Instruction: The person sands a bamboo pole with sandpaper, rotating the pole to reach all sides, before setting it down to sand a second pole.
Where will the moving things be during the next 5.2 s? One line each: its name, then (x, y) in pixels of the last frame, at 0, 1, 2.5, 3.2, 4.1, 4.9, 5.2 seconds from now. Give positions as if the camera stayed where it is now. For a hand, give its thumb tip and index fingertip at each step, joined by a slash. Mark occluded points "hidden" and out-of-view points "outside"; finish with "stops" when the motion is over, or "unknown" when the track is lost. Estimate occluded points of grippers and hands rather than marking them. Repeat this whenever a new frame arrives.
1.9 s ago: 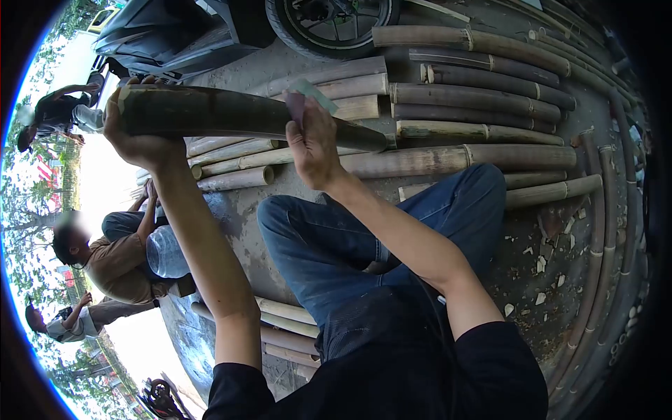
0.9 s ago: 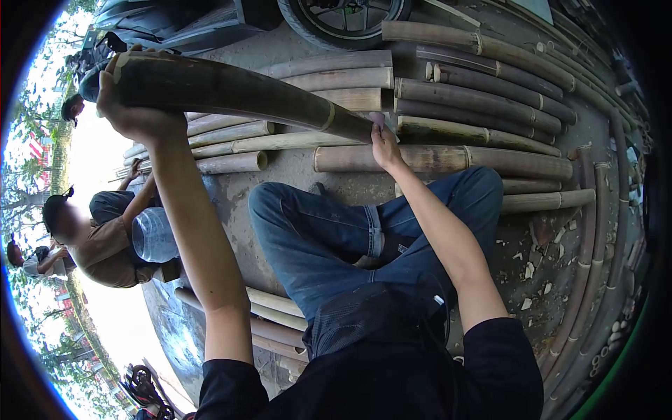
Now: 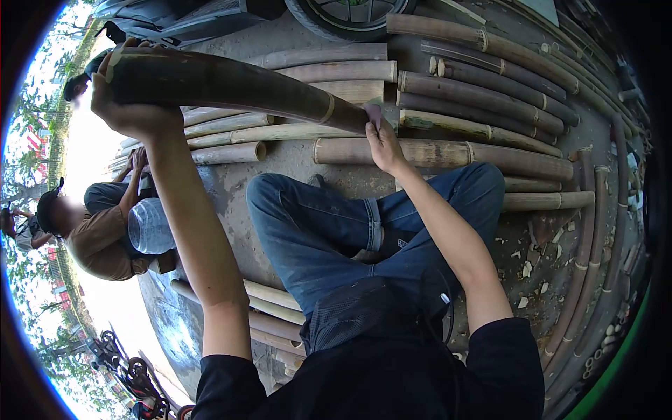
dark green bamboo pole: (257, 89) (258, 86) (269, 74) (294, 85) (259, 84) (236, 65) (302, 71)
sheet of sandpaper: (373, 113) (390, 117) (303, 55) (171, 24) (357, 114) (266, 38) (119, 2)
left hand: (94, 83)/(123, 42) (95, 84)/(121, 44) (94, 60)/(123, 10) (95, 64)/(112, 27) (95, 83)/(125, 39) (99, 63)/(132, 20) (113, 49)/(126, 16)
right hand: (369, 122)/(366, 110) (376, 119)/(376, 108) (297, 79)/(289, 54) (149, 120)/(127, 60) (347, 145)/(329, 126) (267, 77)/(252, 39) (114, 50)/(119, 21)

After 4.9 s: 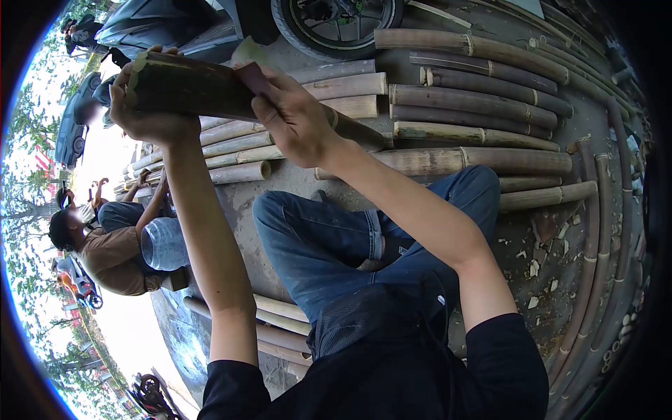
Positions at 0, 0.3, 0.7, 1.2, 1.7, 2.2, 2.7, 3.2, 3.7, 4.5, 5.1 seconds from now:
dark green bamboo pole: (231, 94) (287, 96) (254, 109) (266, 85) (286, 75) (275, 82) (293, 89) (265, 100) (265, 101) (239, 102) (262, 117)
sheet of sandpaper: (252, 71) (128, 48) (304, 97) (377, 129) (385, 131) (355, 104) (168, 20) (341, 102) (370, 121) (242, 73) (333, 109)
left hand: (114, 95)/(139, 58) (126, 85)/(133, 54) (111, 109)/(117, 68) (126, 64)/(153, 15) outside/(189, 23) (106, 65)/(161, 26) (121, 80)/(150, 51) (116, 86)/(135, 63) (116, 98)/(129, 61) (120, 94)/(119, 48) (113, 125)/(125, 76)
right hand: (255, 104)/(241, 72) (129, 89)/(129, 62) (302, 112)/(294, 98) (364, 154)/(372, 127) (363, 148)/(375, 128) (318, 151)/(347, 100) (177, 133)/(124, 54) (329, 159)/(333, 104) (351, 160)/(361, 114) (258, 146)/(237, 71) (323, 162)/(323, 113)

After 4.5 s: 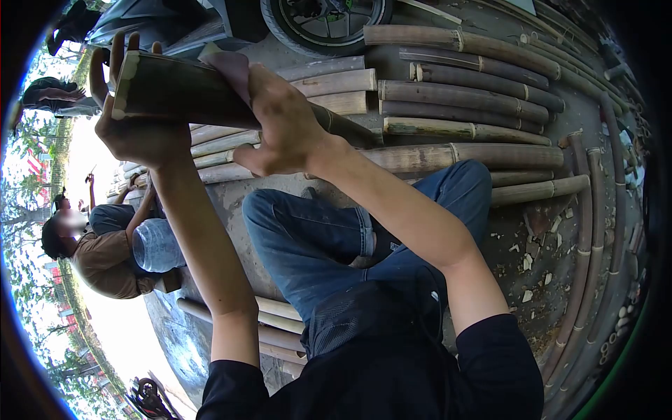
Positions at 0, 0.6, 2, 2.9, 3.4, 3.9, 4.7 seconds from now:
dark green bamboo pole: (226, 99) (250, 114) (245, 103) (243, 106) (287, 113) (242, 96) (251, 108)
sheet of sandpaper: (229, 69) (321, 105) (334, 108) (337, 106) (190, 60) (242, 122) (373, 124)
left hand: (107, 93)/(107, 47) (101, 126)/(113, 75) (99, 105)/(117, 47) (95, 115)/(120, 47) (100, 107)/(114, 50) (103, 102)/(112, 56) (98, 117)/(117, 61)
right hand: (246, 143)/(224, 67) (312, 159)/(312, 110) (337, 140)/(326, 104) (336, 140)/(325, 106) (181, 136)/(161, 74) (251, 160)/(220, 144) (368, 124)/(367, 118)

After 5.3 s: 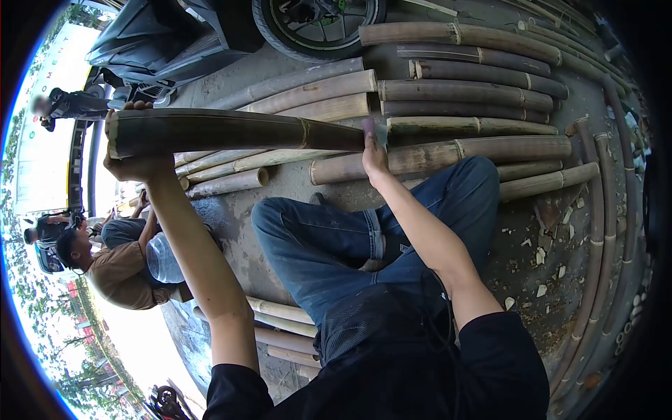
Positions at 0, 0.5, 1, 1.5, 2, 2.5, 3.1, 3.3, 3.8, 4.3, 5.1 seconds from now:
dark green bamboo pole: (247, 129) (247, 119) (248, 115) (241, 121) (208, 122) (231, 125) (227, 111) (207, 106) (226, 121) (239, 120) (193, 98)
sheet of sandpaper: (373, 127) (376, 124) (379, 124) (303, 104) (225, 103) (300, 116) (282, 97) (235, 98) (256, 106) (373, 137) (189, 56)
left hand: (106, 153)/(113, 108) (107, 133)/(121, 90) (105, 136)/(119, 102) (105, 139)/(118, 95) (106, 137)/(112, 92) (102, 115)/(119, 100) (142, 71)/(122, 86) (141, 73)/(122, 87) (118, 104)/(120, 107) (122, 94)/(121, 103) (123, 87)/(125, 51)
right hand: (370, 133)/(368, 133) (373, 126)/(368, 134) (374, 125)/(368, 134) (305, 116)/(294, 106) (211, 143)/(231, 120) (282, 147)/(293, 109) (277, 158)/(261, 108) (233, 156)/(213, 94) (262, 151)/(240, 99) (364, 159)/(365, 124) (212, 131)/(187, 71)

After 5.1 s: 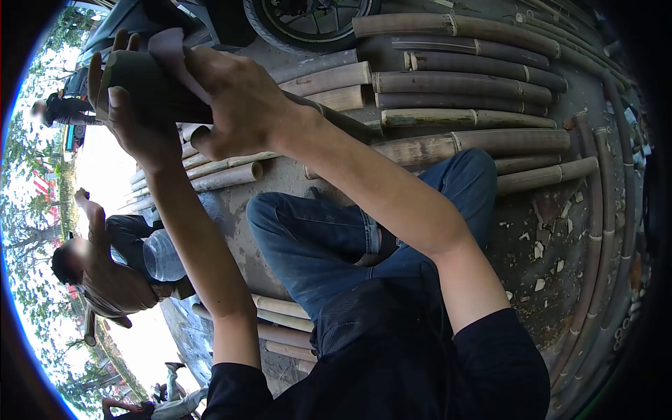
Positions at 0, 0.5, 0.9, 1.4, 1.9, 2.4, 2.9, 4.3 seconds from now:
dark green bamboo pole: (178, 97) (240, 113) (244, 101) (232, 112) (170, 120) (224, 124) (222, 121) (209, 115)
sheet of sandpaper: (173, 55) (341, 119) (360, 129) (296, 108) (180, 88) (347, 127) (353, 131) (331, 128)
left hand: (106, 90)/(111, 53) (108, 164)/(107, 56) (107, 66)/(108, 55) (119, 74)/(109, 69) (75, 140)/(108, 74) (83, 138)/(103, 86) (118, 90)/(103, 94) (92, 145)/(106, 85)
right hand: (199, 129)/(171, 70) (330, 148)/(331, 109) (350, 152)/(357, 127) (278, 147)/(285, 100) (211, 150)/(177, 93) (340, 155)/(340, 124) (333, 158)/(342, 122) (318, 153)/(315, 123)

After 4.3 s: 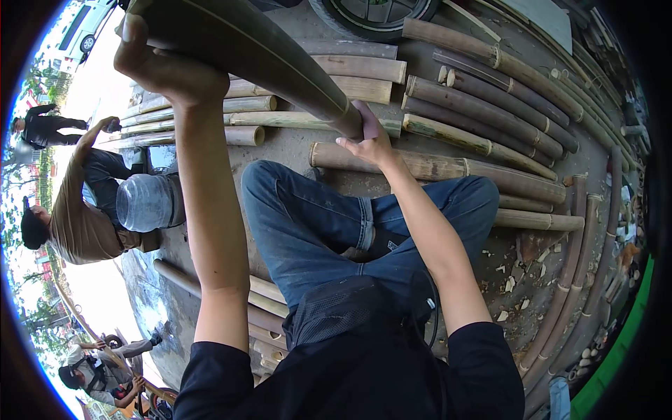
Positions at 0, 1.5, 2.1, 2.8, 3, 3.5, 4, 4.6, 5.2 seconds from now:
dark green bamboo pole: (268, 58) (162, 30) (240, 60) (295, 87) (294, 86) (312, 72) (298, 73) (290, 151) (250, 87)
sheet of sandpaper: (363, 115) (164, 7) (291, 58) (357, 116) (356, 116) (367, 116) (368, 117) (366, 60) (334, 74)
left hand: (109, 48)/outside (119, 17)/(141, 8) (107, 38)/outside unknown
right hand: (341, 137)/(349, 106) (175, 14)/outside (262, 110)/(268, 50) (337, 135)/(348, 108) (335, 133)/(347, 106) (341, 132)/(355, 107) (340, 135)/(356, 103) (290, 87)/(299, 43) (278, 97)/(292, 51)

